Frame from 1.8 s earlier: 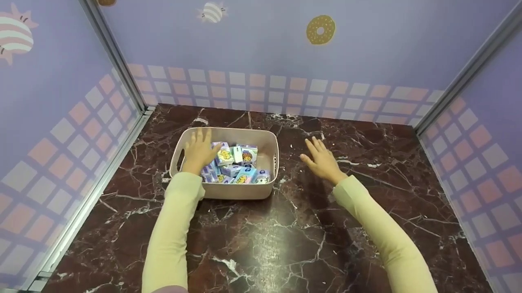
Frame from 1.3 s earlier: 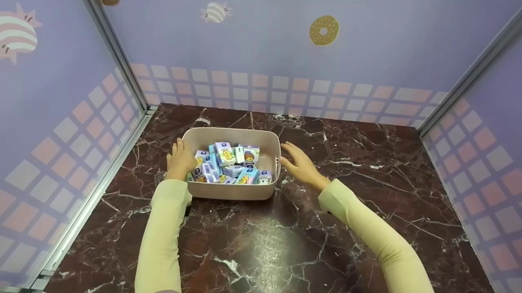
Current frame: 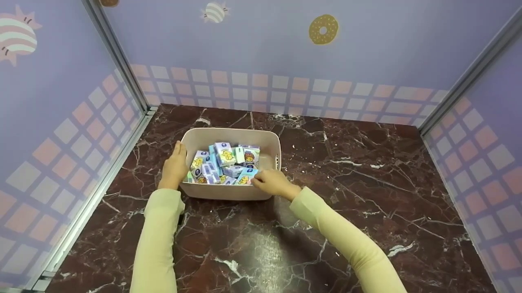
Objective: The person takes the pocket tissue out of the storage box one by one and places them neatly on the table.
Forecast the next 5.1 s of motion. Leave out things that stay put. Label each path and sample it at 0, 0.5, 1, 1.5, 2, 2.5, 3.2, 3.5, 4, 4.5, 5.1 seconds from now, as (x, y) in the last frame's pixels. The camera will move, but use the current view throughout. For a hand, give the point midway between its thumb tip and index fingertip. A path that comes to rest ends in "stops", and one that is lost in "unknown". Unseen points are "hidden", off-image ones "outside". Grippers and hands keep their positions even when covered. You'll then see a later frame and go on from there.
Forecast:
beige plastic storage box: (231, 164) (232, 167) (233, 174) stops
blue tissue pack with orange cartoon: (246, 177) (246, 177) (246, 177) (246, 177) (249, 187) (254, 175) (295, 146) (306, 155) (310, 173) stops
left hand: (181, 151) (183, 154) (184, 161) stops
right hand: (254, 180) (256, 186) (256, 195) (249, 175) (249, 182) (251, 166) (293, 134) (306, 142) (312, 161) (312, 166) (307, 147)

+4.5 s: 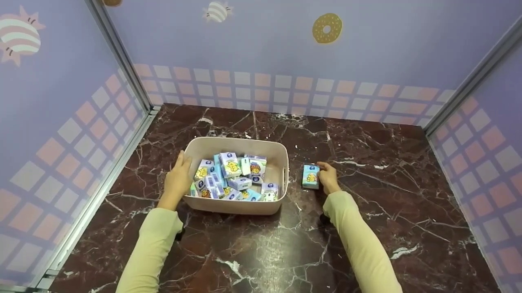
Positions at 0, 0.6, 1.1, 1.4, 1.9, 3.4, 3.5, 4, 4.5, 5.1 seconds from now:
purple tissue pack with white cartoon: (270, 192) (270, 192) (270, 192) (270, 192) hidden (266, 192) (264, 189) (273, 165) (310, 161) (329, 180)
right hand: (315, 166) (310, 148) (266, 158) (254, 177) (259, 184) (257, 179) (256, 175) (269, 149) (308, 145) (327, 163)

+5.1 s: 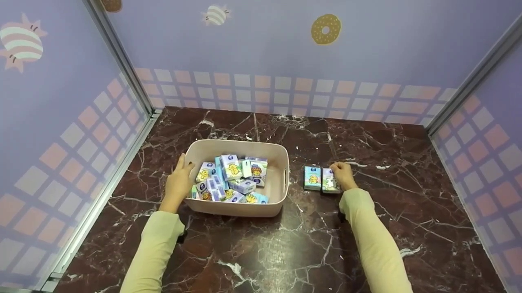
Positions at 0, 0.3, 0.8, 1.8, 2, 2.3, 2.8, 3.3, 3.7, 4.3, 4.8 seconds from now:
blue tissue pack with orange cartoon: (256, 198) (256, 198) (256, 198) (256, 198) (256, 198) (256, 198) (256, 198) (253, 197) (252, 196) (253, 195) (254, 180)
right hand: (328, 164) (330, 162) (331, 174) (314, 153) (296, 150) (270, 158) (249, 184) (252, 193) (251, 192) (255, 183) (253, 162)

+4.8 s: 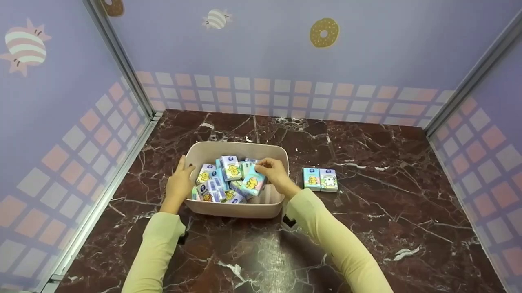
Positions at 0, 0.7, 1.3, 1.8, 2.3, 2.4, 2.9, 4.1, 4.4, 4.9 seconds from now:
blue tissue pack with orange cartoon: (254, 181) (294, 157) (344, 174) (348, 184) (349, 184) (349, 184) (344, 180) stops
right hand: (253, 163) (293, 140) (341, 157) (347, 167) (349, 179) (349, 179) (344, 177) (301, 155) (271, 165) (242, 185)

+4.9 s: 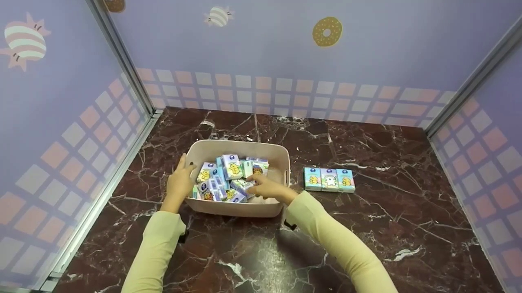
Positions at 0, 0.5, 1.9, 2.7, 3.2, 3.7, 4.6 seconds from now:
purple tissue pack with yellow cartoon: (234, 196) (233, 196) (238, 193) (258, 170) (299, 157) (340, 161) (364, 181)
right hand: (243, 184) (232, 194) (236, 185) (262, 160) (302, 148) (341, 151) (369, 170)

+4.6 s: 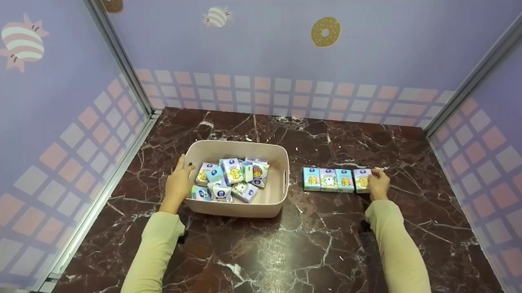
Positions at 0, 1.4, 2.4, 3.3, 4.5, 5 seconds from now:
right hand: (368, 170) (359, 173) (315, 146) (241, 175) (218, 190) (218, 190)

